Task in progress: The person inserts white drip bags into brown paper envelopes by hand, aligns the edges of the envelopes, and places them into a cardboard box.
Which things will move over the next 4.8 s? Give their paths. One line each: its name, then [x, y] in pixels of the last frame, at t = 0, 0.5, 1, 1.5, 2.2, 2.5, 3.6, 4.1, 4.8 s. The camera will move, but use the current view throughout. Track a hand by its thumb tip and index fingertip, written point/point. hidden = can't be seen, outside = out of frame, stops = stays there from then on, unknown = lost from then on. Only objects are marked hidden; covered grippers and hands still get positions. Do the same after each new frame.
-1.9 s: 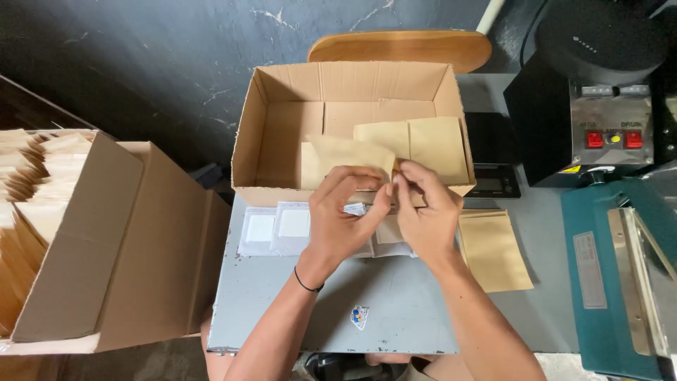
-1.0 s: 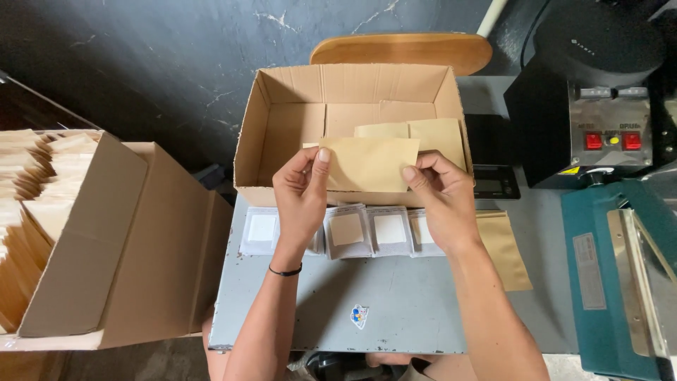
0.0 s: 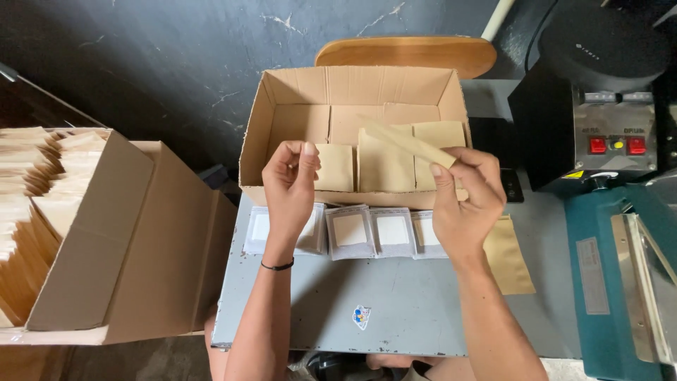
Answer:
brown paper envelope: [407, 143] [336, 174] [345, 178] [346, 178] [339, 174] [334, 169] [354, 178] [372, 184] [357, 178]
left hand: [310, 146]/[317, 155] [306, 154]/[308, 129] [313, 149]/[320, 121] [301, 151]/[334, 129] [324, 156]/[360, 150] [312, 153]/[348, 148] [353, 165]/[368, 157] [374, 173]/[391, 168] [358, 165]/[373, 159]
right hand: [437, 162]/[435, 175] [362, 198]/[360, 196] [364, 209]/[371, 223] [364, 214]/[368, 220] [359, 216]/[356, 219] [356, 213]/[350, 214] [449, 226]/[447, 219] [416, 245]/[454, 229] [436, 235]/[445, 241]

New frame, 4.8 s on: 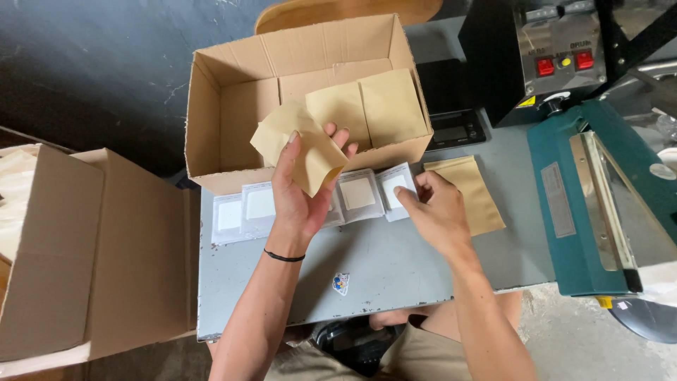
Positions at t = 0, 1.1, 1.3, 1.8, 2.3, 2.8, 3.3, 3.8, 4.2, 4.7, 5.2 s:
brown paper envelope: [300, 148] [232, 138] [236, 137] [251, 137] [255, 137] [264, 136] [274, 139] [278, 139] [275, 139] [282, 140] [303, 109]
white drip bag: [397, 192] [296, 165] [300, 167] [301, 175] [304, 177] [307, 180] [311, 182] [316, 183] [316, 181] [313, 184] [353, 149]
left hand: [295, 133]/[315, 125] [211, 126]/[243, 112] [214, 126]/[252, 107] [234, 124]/[281, 103] [237, 125]/[285, 103] [251, 125]/[302, 106] [270, 133]/[315, 109] [280, 136]/[321, 110] [282, 136]/[315, 110] [291, 136]/[319, 113] [276, 131]/[279, 101]
right hand: [400, 192]/[411, 197] [294, 167]/[291, 144] [295, 171]/[293, 156] [296, 179]/[299, 183] [297, 180]/[301, 183] [302, 177]/[302, 168] [306, 174]/[301, 156] [310, 174]/[305, 153] [307, 171]/[307, 151] [299, 174]/[299, 150] [339, 152]/[351, 144]

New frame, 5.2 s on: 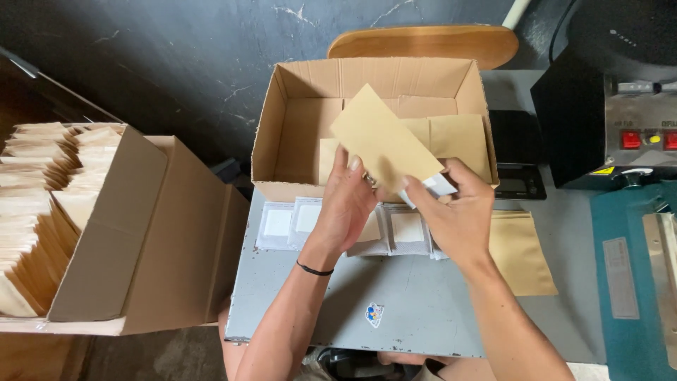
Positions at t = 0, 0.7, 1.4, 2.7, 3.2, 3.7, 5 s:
brown paper envelope: [384, 141] [345, 166] [350, 167] [353, 169] [355, 169] [354, 168] [402, 135]
white drip bag: [425, 188] [367, 202] [364, 204] [366, 202] hidden hidden hidden
left hand: [360, 159]/[360, 128] [316, 143]/[325, 125] [320, 142]/[335, 123] [321, 143]/[340, 125] [325, 142]/[346, 125] [324, 144]/[341, 124] [399, 177]/[400, 175]
right hand: [408, 187]/[421, 182] [382, 195]/[374, 200] [377, 196]/[370, 194] [389, 189]/[372, 188] [396, 188]/[377, 190] [381, 192]/[386, 191] [412, 170]/[413, 189]

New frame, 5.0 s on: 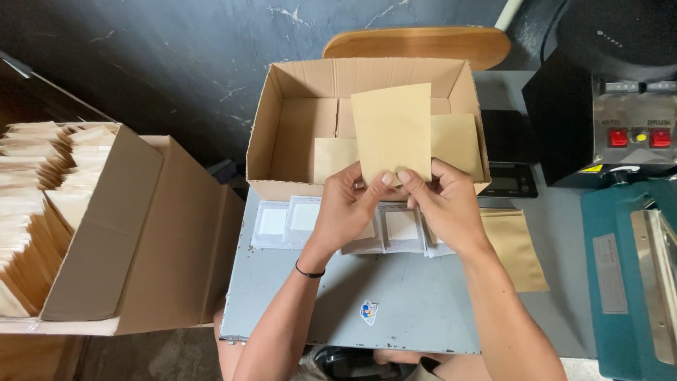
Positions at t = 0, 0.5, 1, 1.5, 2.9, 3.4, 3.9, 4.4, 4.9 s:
brown paper envelope: [394, 133] [393, 133] [387, 133] [392, 171] [395, 189] [388, 181] [379, 177] [317, 112] [334, 159]
left hand: [391, 174]/[392, 173] [391, 176]/[390, 176] [390, 173]/[394, 174] [378, 169]/[370, 158] [384, 178]/[383, 185] [376, 174]/[370, 186] [360, 165]/[359, 179] [304, 105]/[304, 106] [320, 156]/[314, 145]
right hand: [404, 168]/[405, 186] [400, 168]/[404, 190] [407, 168]/[408, 185] [433, 162]/[439, 165] [401, 181]/[408, 182] [400, 182]/[410, 192] [392, 187]/[400, 197] [438, 156]/[441, 156] [429, 159]/[432, 157]

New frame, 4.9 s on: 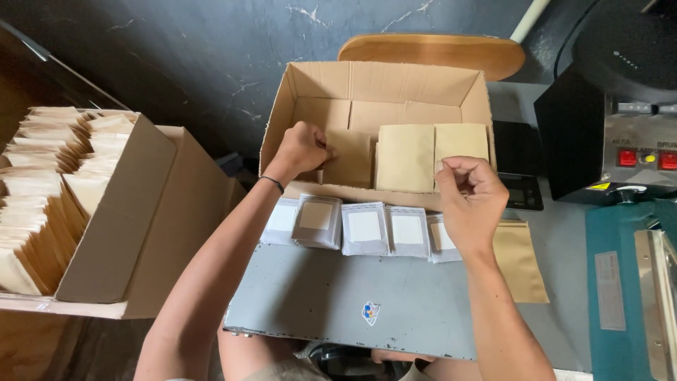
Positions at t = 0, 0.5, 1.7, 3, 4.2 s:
left hand: [331, 155]/[326, 144] [324, 158]/[321, 160] [322, 167]/[332, 167] [357, 166]/[361, 139] [401, 210]/[413, 194]
right hand: [441, 165]/[445, 164] [443, 164]/[445, 163] [443, 166]/[443, 164] [446, 165]/[446, 164] [453, 192]/[449, 189]

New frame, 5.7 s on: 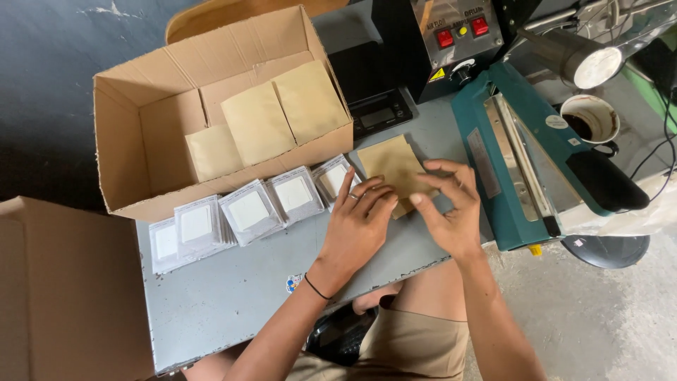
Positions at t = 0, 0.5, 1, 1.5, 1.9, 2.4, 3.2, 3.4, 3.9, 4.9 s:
brown paper envelope: [396, 173] [340, 183] [230, 133] [207, 132] [199, 129] [203, 122] [208, 124] [207, 124] [208, 125] [212, 122]
left hand: [392, 200]/[393, 199] [313, 170]/[310, 170] [169, 129]/[160, 127] [211, 161]/[191, 146] [213, 162]/[208, 152] [202, 161]/[209, 150] [215, 165]/[208, 155] [212, 164]/[207, 154] [207, 163]/[206, 154] [223, 167]/[206, 144]
right hand: [412, 191]/[413, 177] [359, 156]/[356, 161] [257, 118]/[270, 133] [228, 152]/[218, 156] [216, 158]/[204, 148] [225, 159]/[218, 147] [226, 153]/[219, 151] [227, 154]/[220, 151] [230, 156]/[224, 152] [234, 149]/[232, 157]

